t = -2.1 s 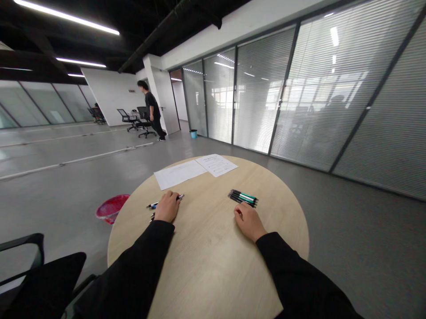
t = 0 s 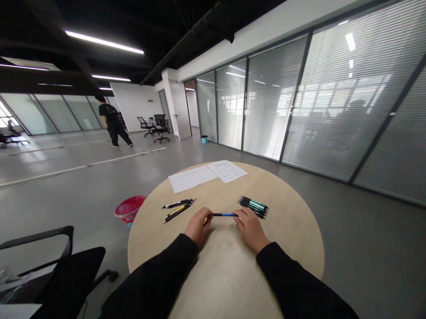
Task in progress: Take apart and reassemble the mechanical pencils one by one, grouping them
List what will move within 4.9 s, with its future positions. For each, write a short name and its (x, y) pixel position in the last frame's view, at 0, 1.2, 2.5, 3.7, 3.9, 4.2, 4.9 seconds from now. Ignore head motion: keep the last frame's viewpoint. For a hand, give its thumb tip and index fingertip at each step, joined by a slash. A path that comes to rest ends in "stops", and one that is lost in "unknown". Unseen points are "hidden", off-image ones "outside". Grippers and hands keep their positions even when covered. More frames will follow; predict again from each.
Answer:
right hand: (235, 217)/(232, 214) (240, 212)/(240, 211) (239, 213)/(239, 214) stops

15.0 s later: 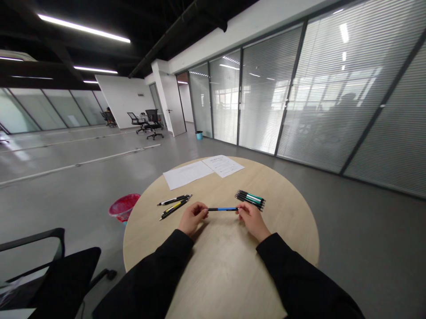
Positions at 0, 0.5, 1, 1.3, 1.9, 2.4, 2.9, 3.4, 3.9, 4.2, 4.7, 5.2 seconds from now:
left hand: (209, 210)/(207, 211) (210, 210)/(210, 210) (210, 208)/(207, 212) (210, 209)/(207, 217) (209, 208)/(205, 219) (210, 209)/(207, 221) (210, 209)/(207, 217) (211, 210)/(208, 217) (212, 213)/(208, 213) (210, 209)/(207, 215) (212, 213)/(209, 209) (211, 210)/(208, 214)
right hand: (238, 208)/(236, 210) (233, 213)/(232, 221) (232, 215)/(233, 222) (232, 213)/(233, 221) (233, 212)/(233, 219) (235, 210)/(233, 214) stops

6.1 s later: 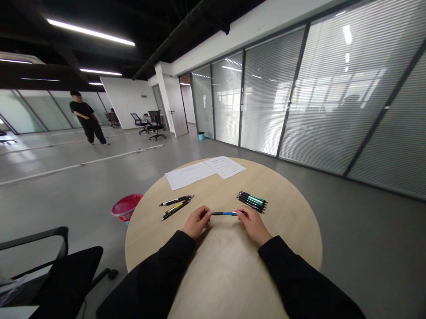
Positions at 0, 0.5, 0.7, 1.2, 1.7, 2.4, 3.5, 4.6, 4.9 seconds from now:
left hand: (214, 212)/(210, 217) (207, 206)/(205, 216) (209, 208)/(206, 211) (211, 212)/(207, 212) (211, 213)/(206, 212) (209, 210)/(205, 210) (207, 208)/(204, 209) (209, 219)/(212, 214) (212, 213)/(212, 206)

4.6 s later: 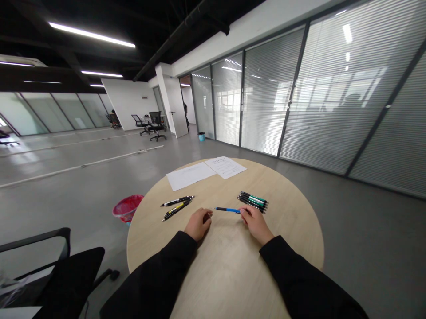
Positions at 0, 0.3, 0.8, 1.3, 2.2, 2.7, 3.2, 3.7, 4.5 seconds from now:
thin inner lead tube: hidden hidden hidden hidden (213, 207) (220, 213) (224, 216) stops
left hand: (210, 220)/(213, 215) (213, 214)/(214, 207) (211, 213)/(214, 214) (212, 214)/(212, 217) (206, 209)/(206, 212) (212, 214)/(212, 217) (214, 216)/(214, 218) (209, 213)/(210, 215) (219, 227)/(220, 227)
right hand: (240, 209)/(238, 212) (239, 211)/(238, 215) (240, 211)/(238, 215) (241, 210)/(239, 214) (241, 212)/(243, 216) (239, 216)/(241, 220) (235, 218)/(233, 217) (239, 215)/(239, 218) (234, 221)/(235, 222)

